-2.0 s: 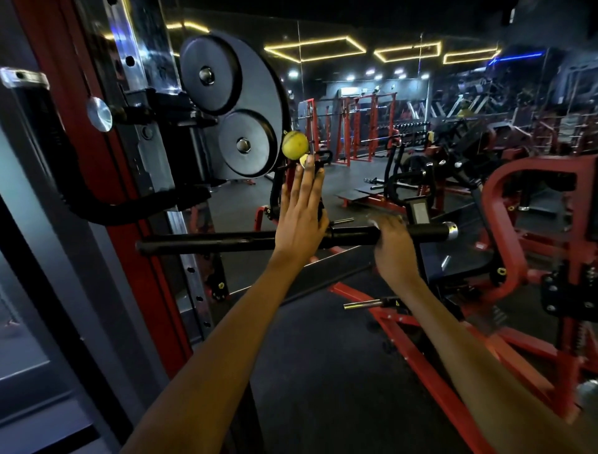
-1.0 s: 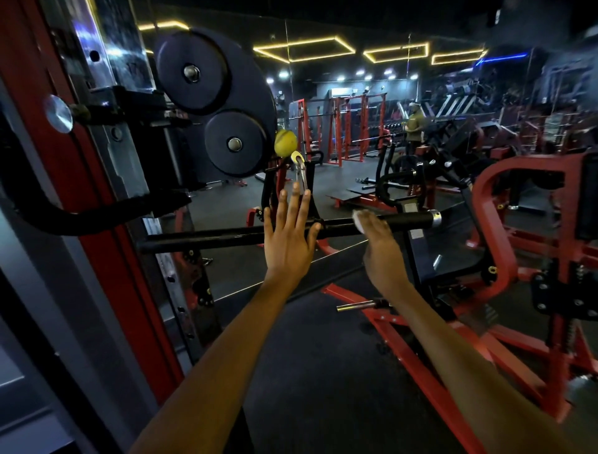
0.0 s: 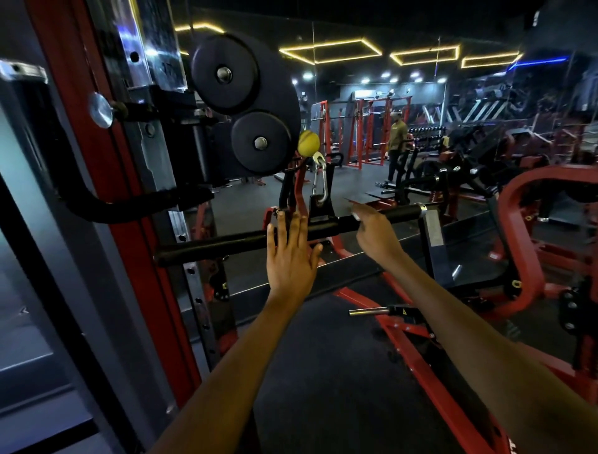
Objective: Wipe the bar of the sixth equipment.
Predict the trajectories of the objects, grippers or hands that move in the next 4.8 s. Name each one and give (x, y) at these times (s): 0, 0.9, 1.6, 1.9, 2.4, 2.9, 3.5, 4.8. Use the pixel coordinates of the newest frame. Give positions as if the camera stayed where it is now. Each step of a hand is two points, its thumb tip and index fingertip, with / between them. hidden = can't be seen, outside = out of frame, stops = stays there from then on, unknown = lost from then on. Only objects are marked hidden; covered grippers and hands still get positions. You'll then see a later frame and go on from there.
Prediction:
small white wipe: (358, 215) (361, 222) (352, 231) (402, 214) (363, 223) (341, 229) (405, 223) (338, 232)
black straight cable bar: (308, 230) (313, 244) stops
left hand: (318, 243)/(298, 215) (305, 256)/(289, 233) (305, 259)/(290, 239) (304, 263)/(288, 239) (304, 258)/(289, 240) (302, 260)/(287, 242) stops
right hand: (360, 226)/(347, 211) (380, 246)/(362, 214) (370, 262)/(353, 228) (407, 249)/(406, 208) (364, 248)/(350, 219) (367, 257)/(344, 229) (402, 229)/(396, 219) (377, 248)/(352, 221)

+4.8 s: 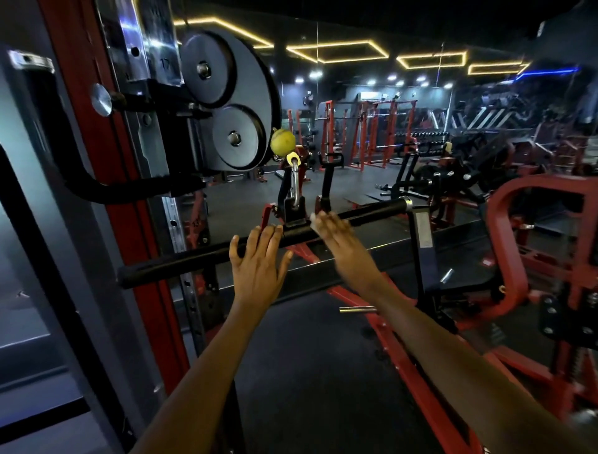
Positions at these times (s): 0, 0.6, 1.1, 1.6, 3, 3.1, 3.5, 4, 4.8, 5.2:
small white wipe: (317, 223) (405, 201) (366, 206) (357, 219) (347, 238) (368, 244) (381, 249) (376, 259) (380, 244) (373, 242)
black straight cable bar: (292, 235) (292, 236) (297, 230) (296, 229) (274, 229) (275, 230) (276, 232) (275, 233) (284, 233) (284, 233)
left hand: (284, 249)/(270, 228) (283, 246)/(272, 229) (287, 242)/(278, 226) (355, 229)/(340, 204) (350, 244)/(318, 229) (354, 242)/(320, 228) (356, 238)/(318, 231) (356, 241)/(316, 231) (367, 238)/(329, 221) (366, 238)/(332, 218)
right hand: (351, 239)/(331, 214) (400, 226)/(398, 204) (373, 218)/(363, 203) (366, 242)/(352, 223) (361, 262)/(352, 239) (378, 269)/(375, 241) (387, 268)/(383, 246) (374, 273)/(369, 264) (391, 239)/(381, 240) (388, 239)/(380, 240)

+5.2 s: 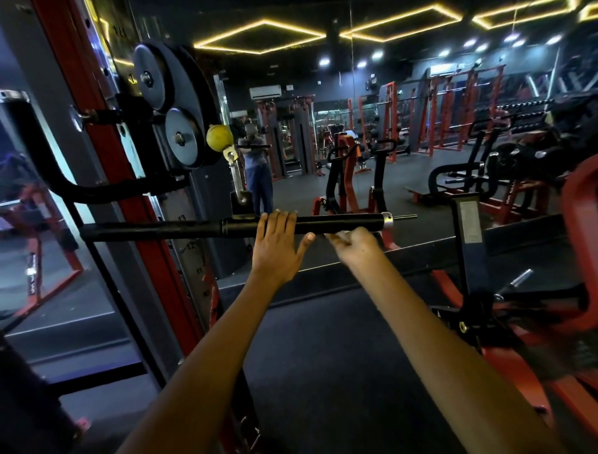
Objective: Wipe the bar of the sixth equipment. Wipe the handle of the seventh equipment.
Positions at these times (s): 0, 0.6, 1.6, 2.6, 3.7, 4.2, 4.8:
small white wipe: (343, 236) (346, 229) (286, 237) (324, 362) outside (574, 380) (513, 251)
black straight cable bar: (244, 227) (263, 223) (287, 225) (261, 222) (261, 222) (261, 222) hidden
left hand: (311, 232)/(292, 211) (219, 225)/(211, 207) (201, 247)/(204, 230) (243, 343)/(248, 313) outside (529, 369)/(516, 353) (490, 251)/(482, 245)
right hand: (358, 233)/(353, 234) (352, 227)/(348, 219) (271, 225)/(270, 223) (330, 383)/(346, 370) outside (584, 387)/(588, 375) (517, 250)/(517, 247)

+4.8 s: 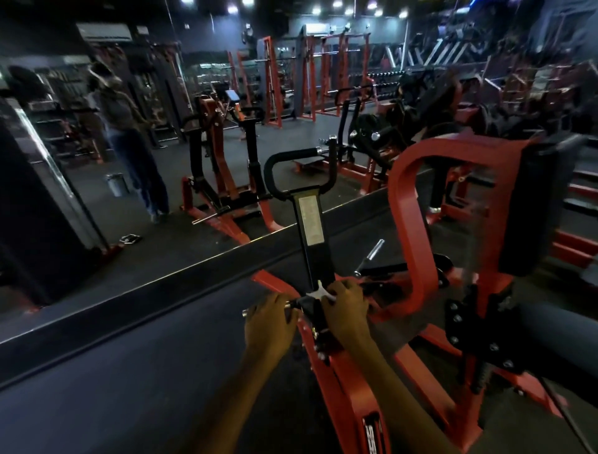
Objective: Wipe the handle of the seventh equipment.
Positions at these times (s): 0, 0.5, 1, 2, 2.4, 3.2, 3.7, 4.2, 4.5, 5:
small white wipe: (321, 293) (313, 216) (339, 180) (328, 139) (338, 144) (338, 159) (339, 158) (339, 146) (342, 151) (327, 169)
left hand: (292, 302)/(287, 289) (291, 215)/(287, 208) (313, 186)/(311, 181) (313, 189)/(310, 186) stops
right hand: (324, 293)/(327, 286) (313, 218)/(316, 217) (338, 181)/(338, 177) (332, 149)/(327, 143) (340, 149)/(337, 143) (334, 165)/(328, 167) (335, 161)/(329, 160) (335, 153)/(331, 155) (343, 158)/(342, 153) (332, 172)/(331, 175)

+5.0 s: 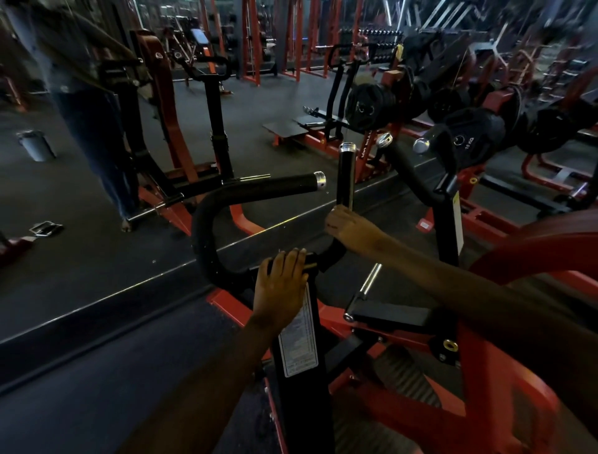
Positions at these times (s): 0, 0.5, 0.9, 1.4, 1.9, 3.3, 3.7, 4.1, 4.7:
small white wipe: (334, 214) (336, 216) (340, 167) (333, 234) (331, 235) (355, 224) (353, 256) (330, 244) (319, 253)
right hand: (343, 225)/(338, 227) (351, 235)/(340, 235) (358, 188)/(331, 168) (342, 234)/(326, 228) (339, 241)/(333, 220) (352, 221)/(338, 222) (351, 254)/(343, 255) (331, 263)/(327, 244) (328, 276)/(320, 255)

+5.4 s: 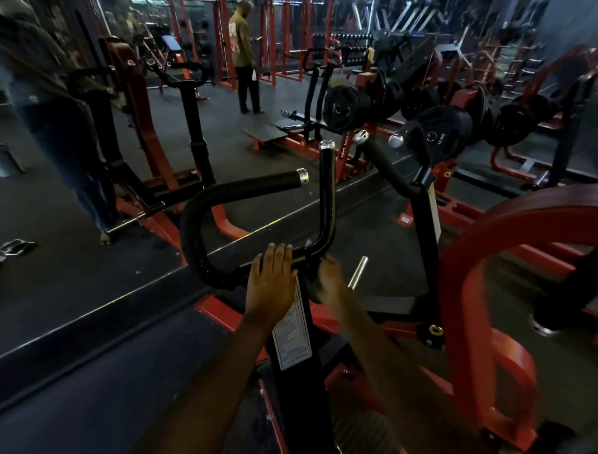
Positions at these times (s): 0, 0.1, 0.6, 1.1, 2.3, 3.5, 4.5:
small white wipe: (321, 189) (324, 180) (333, 143) (320, 153) (338, 145) (339, 210) (313, 242)
right hand: (312, 252)/(303, 252) (308, 263)/(301, 262) (338, 164)/(335, 145) (339, 172)/(319, 148) (336, 147)/(333, 147) (331, 215)/(317, 210) (315, 266)/(306, 253)

